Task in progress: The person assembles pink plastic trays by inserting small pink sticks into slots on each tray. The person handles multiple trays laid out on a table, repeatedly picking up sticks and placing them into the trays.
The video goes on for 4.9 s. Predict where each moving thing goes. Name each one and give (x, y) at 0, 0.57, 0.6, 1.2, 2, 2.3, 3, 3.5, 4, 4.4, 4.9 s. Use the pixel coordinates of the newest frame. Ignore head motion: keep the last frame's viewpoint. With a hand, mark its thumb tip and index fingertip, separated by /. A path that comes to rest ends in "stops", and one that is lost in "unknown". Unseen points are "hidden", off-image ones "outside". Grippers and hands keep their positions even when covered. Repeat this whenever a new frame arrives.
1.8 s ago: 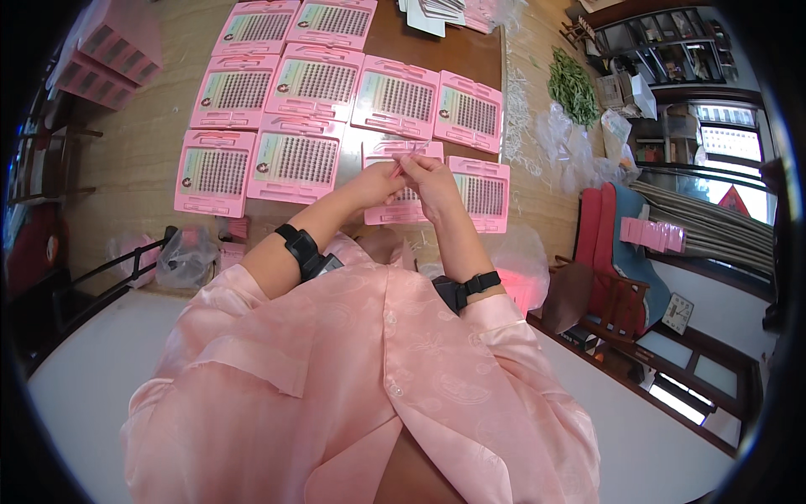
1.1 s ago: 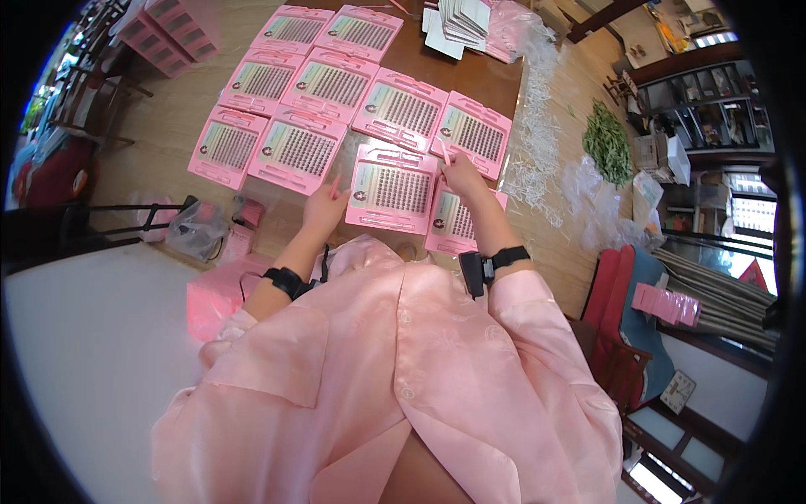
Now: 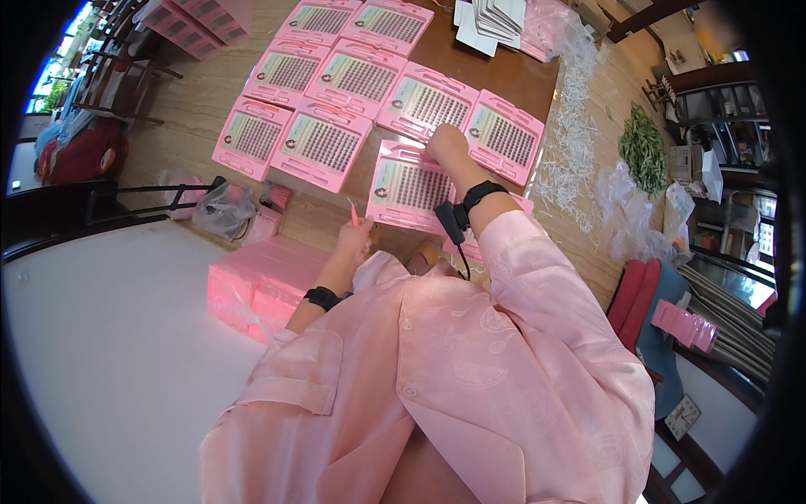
pink eyelash tray: (412, 188) (412, 188) (411, 188) (410, 188) (401, 183) (405, 178) (396, 180) stops
pink eyelash tray: (492, 227) (492, 227) (492, 227) (492, 227) (492, 227) (486, 224) (478, 206) stops
coral stick in clear wrapper: (354, 217) (353, 219) (353, 219) (349, 216) (339, 212) (341, 210) (410, 207) (323, 240) (378, 241) (434, 243) (516, 245)
coral stick in clear wrapper: hidden hidden hidden hidden hidden hidden (405, 221) hidden hidden hidden (525, 252)
left hand: (372, 216)/(367, 224) (370, 218)/(368, 225) (370, 217)/(368, 225) (366, 213)/(365, 221) (357, 208)/(356, 215) (358, 206)/(358, 212) (422, 202)/(434, 207) (342, 232)/(346, 235) (314, 320)/(319, 316) (330, 357)/(328, 343) (518, 236)/(522, 208)
right hand: (426, 154)/(437, 144) (425, 157)/(429, 145) (423, 156)/(428, 146) (427, 156)/(432, 147) (434, 145)/(442, 145) (519, 202)/(527, 205) (518, 211)/(521, 205) (635, 239)/(632, 238) (636, 190)/(631, 188) (634, 155)/(629, 156) (572, 110)/(549, 103)

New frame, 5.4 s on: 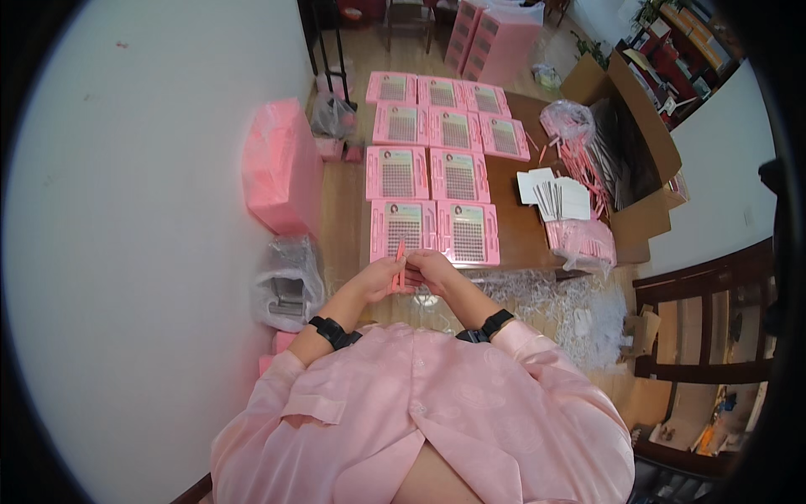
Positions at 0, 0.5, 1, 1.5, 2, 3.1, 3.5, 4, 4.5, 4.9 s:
coral stick in clear wrapper: (401, 263) (445, 238) (438, 238) (435, 236) (437, 239) (427, 229) stops
coral stick in clear wrapper: (399, 275) (384, 241) (373, 216) (371, 216) (371, 216) (507, 242) (497, 234) stops
left hand: (404, 254)/(419, 267) (378, 239)/(364, 229) (390, 250)/(372, 220) (388, 250)/(372, 221) (389, 252)/(372, 223) (465, 256)/(451, 215) (454, 274)/(445, 224) (456, 275)/(445, 226) stops
right hand: (407, 253)/(403, 259) (444, 237)/(444, 235) (439, 233)/(442, 237) (438, 234)/(444, 238) (436, 238)/(447, 241) (499, 233)/(497, 237) (489, 233)/(492, 236) (489, 235)/(494, 240) (490, 243)/(494, 244) (489, 245)/(493, 249)

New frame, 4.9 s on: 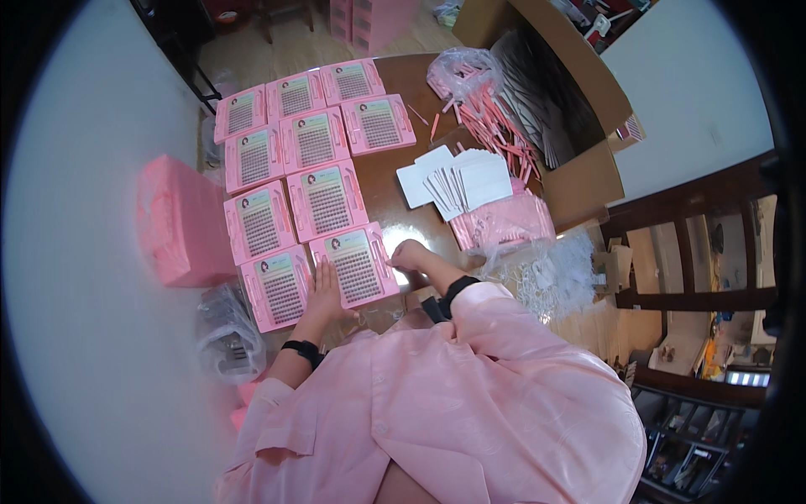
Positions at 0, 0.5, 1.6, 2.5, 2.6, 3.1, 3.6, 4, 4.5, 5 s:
stack of white cards: (456, 180) (456, 180) (464, 163) (468, 148) stops
thin pink lash brush: hidden hidden hidden (434, 209) (417, 212) (350, 279) (273, 299) (262, 297) stops
thin pink lash brush: hidden hidden hidden (405, 201) (387, 206) (311, 268) (250, 324) (245, 309) (232, 277) (239, 236)
thin pink lash brush: hidden hidden hidden hidden hidden hidden (252, 334) (243, 320) (236, 310) (229, 301)
left hand: (355, 317)/(328, 263) (357, 275)/(340, 247) (415, 181)/(419, 171) (405, 209)/(406, 216) (393, 214)/(398, 220) (328, 267)/(331, 270) (257, 328)/(263, 326) (254, 317)/(261, 314) (239, 278)/(246, 277) (237, 297)/(244, 291)
right hand: (391, 260)/(398, 261) (472, 135)/(476, 141) (443, 231)/(446, 228) (442, 205)/(440, 207) (419, 215)/(415, 215) (354, 283)/(356, 288) (268, 296)/(281, 303) (257, 295)/(267, 303) (270, 265)/(276, 266) (246, 233)/(251, 243)

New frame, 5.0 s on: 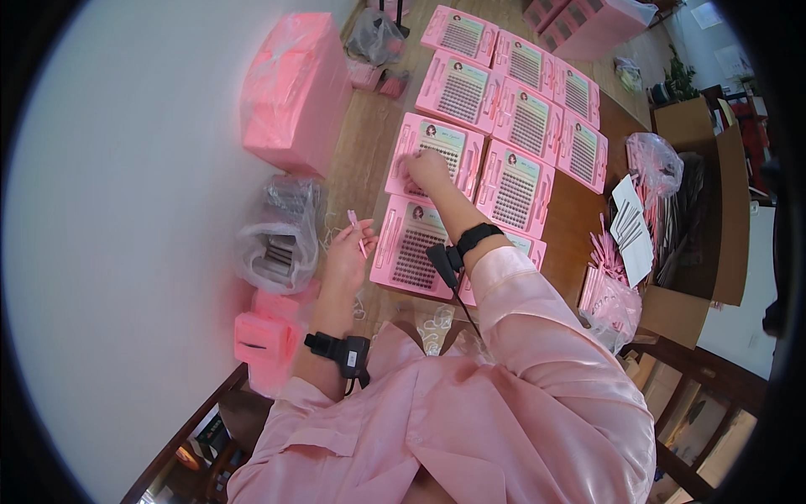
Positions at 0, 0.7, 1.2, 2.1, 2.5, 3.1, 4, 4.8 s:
thin pink lash brush: (355, 227) (488, 195) (489, 178) stops
thin pink lash brush: (360, 241) (438, 222) (473, 239) hidden hidden hidden hidden hidden
bunch of pale pink tubes: hidden hidden hidden hidden hidden (654, 161) hidden (563, 259)
clear plastic bag of pink tubes: (654, 164) (654, 164) (654, 164) (654, 164) (654, 164) (655, 164) (638, 158) (655, 179)
left hand: (358, 222)/(368, 220) (435, 203)/(440, 200) (464, 221)/(471, 218) (423, 249)/(428, 245) (472, 252)/(476, 249) (487, 261)/(489, 259) (487, 268)/(487, 263) (573, 274)/(570, 263)
right hand: (408, 160)/(405, 173) (481, 196)/(482, 204) (474, 230)/(471, 233) (515, 268)/(517, 277) (640, 213)/(640, 216) (653, 169)/(652, 171) (639, 146)/(637, 150) (551, 272)/(548, 264)

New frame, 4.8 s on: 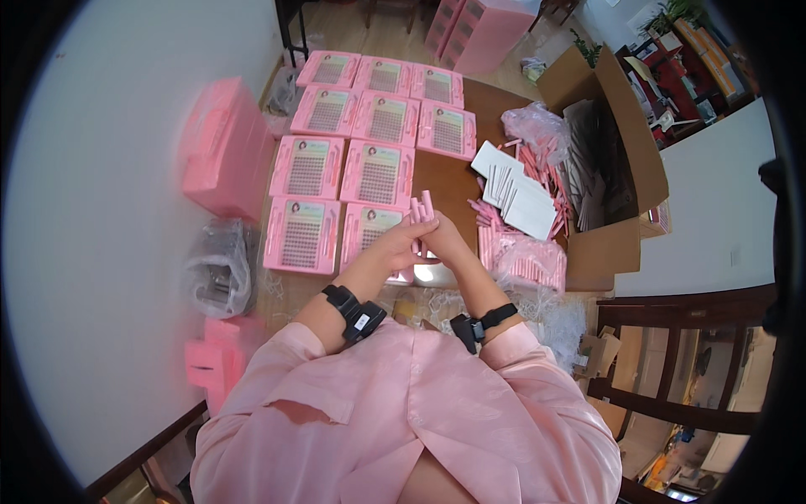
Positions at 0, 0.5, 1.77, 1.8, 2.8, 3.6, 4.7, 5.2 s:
bunch of pale pink tubes: (422, 212) (356, 257) (305, 262) (307, 261) (380, 279) (377, 262) (370, 208) (363, 197)
pale pink tube: hidden (363, 252) (331, 244) (331, 244) (325, 240) (325, 240) (325, 240) hidden
pale pink tube: hidden hidden hidden hidden hidden hidden (402, 205) (407, 183)
left hand: (428, 218)/(432, 214) (369, 257)/(372, 252) (311, 255)/(319, 254) (314, 253)/(322, 253) (396, 282)/(394, 281) (384, 253)/(387, 252) (384, 206)/(383, 204) (381, 192)/(378, 193)
right hand: (416, 228)/(415, 223) (369, 268)/(369, 266) (331, 245)/(340, 241) (331, 249)/(339, 248) (423, 235)/(422, 232) (401, 256)/(399, 241) (409, 212)/(409, 208) (408, 187)/(412, 179)

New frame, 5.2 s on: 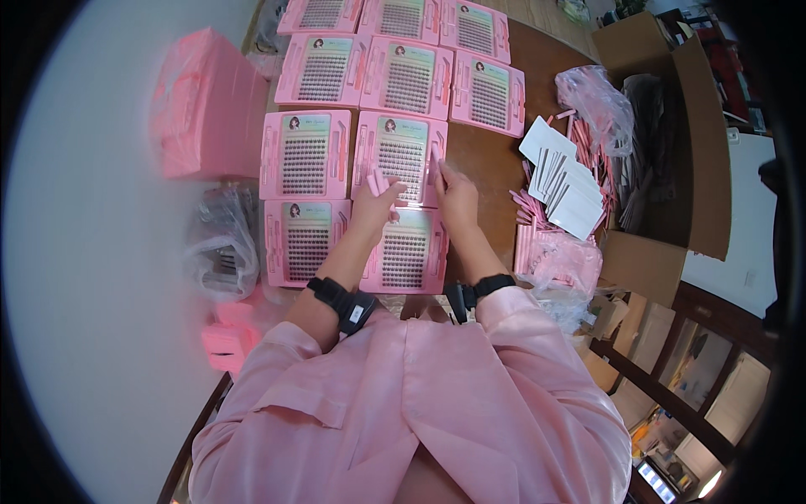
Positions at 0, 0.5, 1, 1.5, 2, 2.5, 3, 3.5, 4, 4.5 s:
bunch of pale pink tubes: (380, 189) (353, 194) (309, 177) (310, 153) (301, 156) (345, 143) (429, 153) (464, 154) (485, 154) (484, 150)
pale pink tube: hidden hidden (346, 182) (334, 160) (343, 160) (338, 159) stops
left hand: (403, 185)/(398, 181) (364, 180)/(369, 178) (327, 176)/(334, 173) (324, 155)/(328, 145) (311, 153)/(323, 147) (358, 140)/(369, 135) (438, 153)/(441, 151) (465, 167)/(460, 157) (474, 184)/(478, 159) (445, 218)/(443, 207)
right hand: (438, 175)/(442, 162) (419, 183)/(421, 175) (351, 191)/(351, 184) (343, 184)/(343, 162) (346, 180)/(343, 158) (363, 159)/(361, 159) (441, 168)/(437, 173) (479, 206)/(478, 207) (524, 216)/(523, 215) (509, 195)/(510, 196)

